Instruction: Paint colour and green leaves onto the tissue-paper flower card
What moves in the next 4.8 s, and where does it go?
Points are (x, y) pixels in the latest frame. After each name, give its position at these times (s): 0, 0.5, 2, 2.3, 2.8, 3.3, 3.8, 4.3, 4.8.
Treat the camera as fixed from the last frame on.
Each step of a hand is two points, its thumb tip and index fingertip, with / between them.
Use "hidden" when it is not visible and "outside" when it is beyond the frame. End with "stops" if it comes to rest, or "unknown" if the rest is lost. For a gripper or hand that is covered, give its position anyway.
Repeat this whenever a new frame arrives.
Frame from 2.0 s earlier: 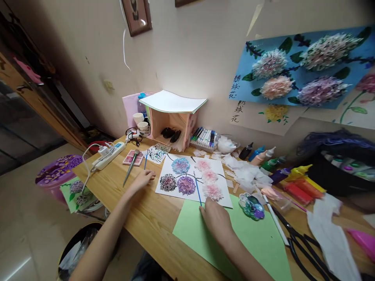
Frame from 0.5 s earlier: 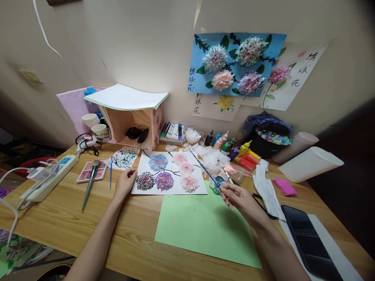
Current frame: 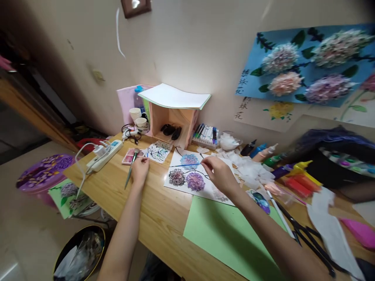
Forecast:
thin blue paintbrush: (190, 165) (173, 153) (237, 145) (320, 187) (291, 198) (294, 198) (313, 195) (225, 203) (216, 200)
left hand: (149, 158)/(149, 159) (156, 161)/(157, 162) (159, 157)/(161, 159) (225, 191)/(222, 195) (261, 215)/(253, 219) (262, 217)/(253, 221) (256, 220)/(244, 224) (159, 162)/(162, 173) (157, 160)/(160, 171)
right hand: (204, 163)/(202, 166) (181, 151)/(180, 155) (240, 144)/(238, 146) (331, 182)/(321, 185) (296, 193)/(291, 198) (299, 193)/(294, 200) (319, 192)/(306, 193) (231, 205)/(226, 203) (222, 205)/(217, 202)

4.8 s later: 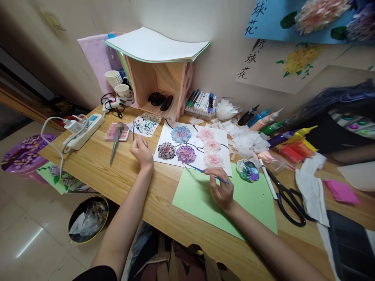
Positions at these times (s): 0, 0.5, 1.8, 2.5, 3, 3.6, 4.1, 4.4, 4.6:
thin blue paintbrush: (205, 173) (206, 173) (206, 173) (276, 159) (282, 161) (222, 151) (214, 152) (215, 152) (218, 151)
left hand: (139, 134)/(144, 147) (140, 133)/(145, 147) (140, 133)/(145, 147) (147, 135)/(152, 148) (183, 149)/(177, 161) (157, 137)/(160, 150) stops
right hand: (211, 177)/(206, 174) (210, 176)/(205, 173) (207, 176)/(203, 171) (288, 157)/(269, 161) (285, 152)/(280, 163) (233, 154)/(225, 152) (222, 153)/(215, 153) stops

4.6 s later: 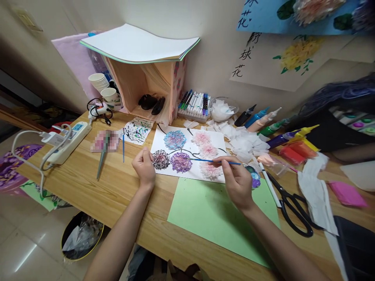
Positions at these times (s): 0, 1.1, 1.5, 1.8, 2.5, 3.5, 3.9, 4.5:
thin blue paintbrush: (214, 162) (208, 158) (212, 157) (213, 156) (229, 154) (139, 139) (142, 138) (145, 139)
left hand: (146, 148)/(151, 162) (146, 147)/(150, 162) (144, 148)/(150, 162) (145, 148)/(149, 162) (146, 149)/(150, 163) (129, 143)/(134, 149) stops
right hand: (221, 162)/(213, 162) (215, 158)/(207, 159) (216, 157)/(209, 158) (221, 156)/(212, 156) (245, 149)/(235, 152) (144, 136)/(140, 138) (142, 138)/(139, 141) (149, 137)/(145, 140)

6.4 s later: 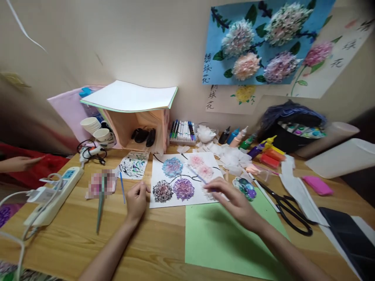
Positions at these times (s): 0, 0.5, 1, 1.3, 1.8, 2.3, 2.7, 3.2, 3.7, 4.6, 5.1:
thin blue paintbrush: (199, 176) (135, 173) (136, 180) stops
green paint bottle: (247, 143) (247, 143) (247, 143) (247, 143) (247, 143) (244, 142) (247, 142) (266, 150) (264, 166) (261, 179) (260, 180)
left hand: (144, 182)/(148, 193) (116, 183)/(126, 190) (163, 190)/(164, 203) (273, 162)/(261, 169) (280, 161)/(262, 165) (270, 156)/(255, 160) (271, 162)/(254, 168) (271, 139)/(275, 154) (292, 169)/(277, 163) (284, 187)/(275, 177) (281, 188)/(274, 184)
right hand: (213, 194)/(204, 189) (130, 190)/(130, 188) (205, 186)/(199, 185) (291, 143)/(285, 145) (261, 143)/(265, 137) (250, 136)/(249, 138) (253, 134)/(252, 137) (290, 163)/(286, 159) (284, 180)/(276, 168) (265, 185)/(261, 178) (265, 186)/(261, 180)

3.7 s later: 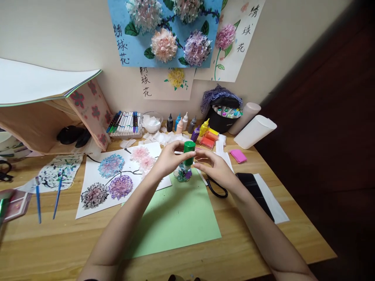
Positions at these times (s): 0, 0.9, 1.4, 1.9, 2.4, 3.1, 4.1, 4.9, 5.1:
green paint bottle: (189, 152) (192, 164) stops
left hand: (196, 153)/(192, 149) (198, 169)/(195, 160) (198, 170)/(195, 167) (197, 171)/(194, 169) (198, 170)/(196, 165) (198, 169)/(196, 164) (196, 168)/(193, 164) stops
right hand: (194, 164)/(193, 153) (189, 169)/(188, 163) (191, 170)/(188, 165) (190, 169)/(187, 165) (189, 169)/(188, 163) (188, 170)/(187, 160) (189, 169)/(187, 161) stops

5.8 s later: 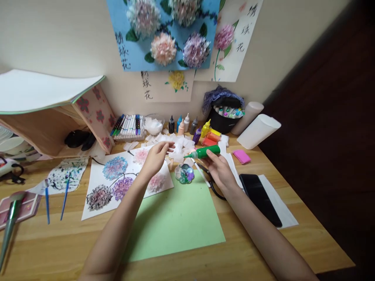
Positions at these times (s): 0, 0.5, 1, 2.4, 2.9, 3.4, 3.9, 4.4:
green paint bottle: (206, 152) (197, 140) (194, 126) stops
white paint bottle: (186, 123) (186, 123) (186, 123) (186, 121) (185, 122) (190, 103) (220, 132) (194, 157)
left hand: (171, 144)/(176, 145) (201, 141)/(198, 138) (192, 128)/(191, 125) (187, 114)/(184, 112) (187, 114)/(186, 113) (195, 95)/(191, 96) (220, 136)/(220, 130) (201, 163)/(199, 154)
right hand: (207, 150)/(205, 149) (204, 144)/(197, 143) (226, 132)/(220, 131) (245, 127)/(242, 127) (244, 126)/(241, 126) (228, 130)/(224, 131) (228, 127)/(217, 133) (191, 162)/(190, 156)

